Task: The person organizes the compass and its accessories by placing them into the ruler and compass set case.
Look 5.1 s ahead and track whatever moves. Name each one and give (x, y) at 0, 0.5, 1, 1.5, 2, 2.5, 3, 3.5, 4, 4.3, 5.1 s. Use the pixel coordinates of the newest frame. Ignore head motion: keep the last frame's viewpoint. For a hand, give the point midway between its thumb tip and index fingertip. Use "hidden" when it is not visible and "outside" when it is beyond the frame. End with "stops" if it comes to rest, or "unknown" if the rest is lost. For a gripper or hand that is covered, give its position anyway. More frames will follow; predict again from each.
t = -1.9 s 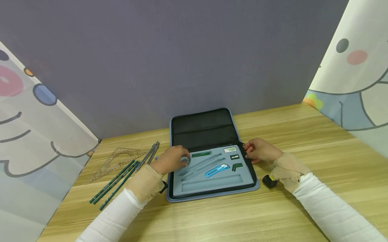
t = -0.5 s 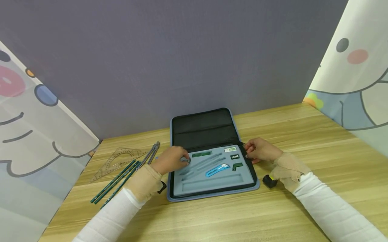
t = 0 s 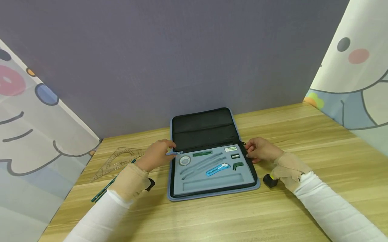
left hand: (173, 154) (158, 154) (145, 157) (142, 163) (141, 160) (144, 162) (145, 160) (145, 160) (144, 161) (143, 162) (140, 161)

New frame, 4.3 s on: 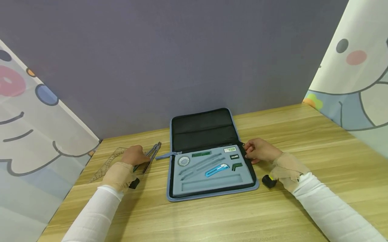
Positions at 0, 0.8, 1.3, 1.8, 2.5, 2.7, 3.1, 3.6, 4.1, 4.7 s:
silver drawing compass: (147, 156) (145, 154) (157, 152) (176, 153) (189, 160) (193, 161) (199, 162) (201, 162) stops
left hand: (143, 162) (140, 161) (150, 161) (163, 163) (179, 168) (181, 169) (186, 170) (188, 171) (191, 168) (192, 170)

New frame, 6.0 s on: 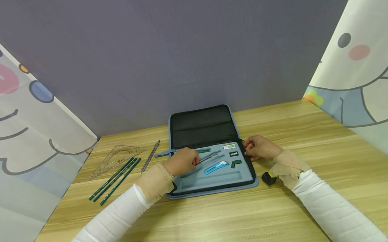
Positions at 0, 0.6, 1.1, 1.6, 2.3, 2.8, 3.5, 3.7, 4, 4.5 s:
silver mechanical pencil: (151, 156) (151, 156) (151, 156) (151, 156) (151, 156) (151, 156) (151, 156) (151, 156) (154, 155) (163, 152)
left hand: (196, 169) (190, 164) (166, 153) (148, 155) (145, 159) (147, 160) (147, 161) (148, 162) (150, 161) (158, 157)

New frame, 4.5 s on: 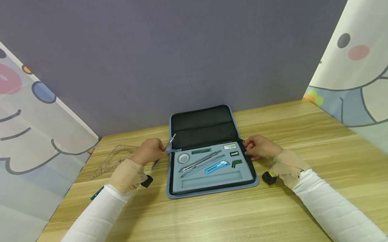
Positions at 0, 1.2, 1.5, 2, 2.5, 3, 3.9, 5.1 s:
silver mechanical pencil: (164, 151) (191, 158) (198, 162) (203, 165) stops
left hand: (159, 157) (190, 166) (195, 168) (201, 170) (201, 170) (204, 170) (203, 168) (198, 166)

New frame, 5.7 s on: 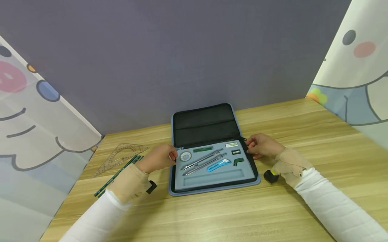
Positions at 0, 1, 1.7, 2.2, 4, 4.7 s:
green pencil: (124, 178) (124, 178) (126, 179) (131, 173) (197, 173) (213, 179)
left hand: (173, 163) (133, 170) (124, 179) (131, 174) (200, 176) (215, 182)

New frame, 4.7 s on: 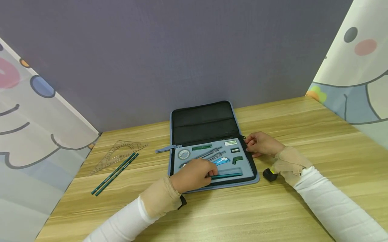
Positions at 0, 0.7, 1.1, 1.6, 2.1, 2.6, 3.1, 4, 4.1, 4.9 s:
left hand: (213, 181) (214, 180) (215, 180) (205, 178) (188, 174) (157, 165) (127, 161) (112, 173) (112, 173) (112, 176)

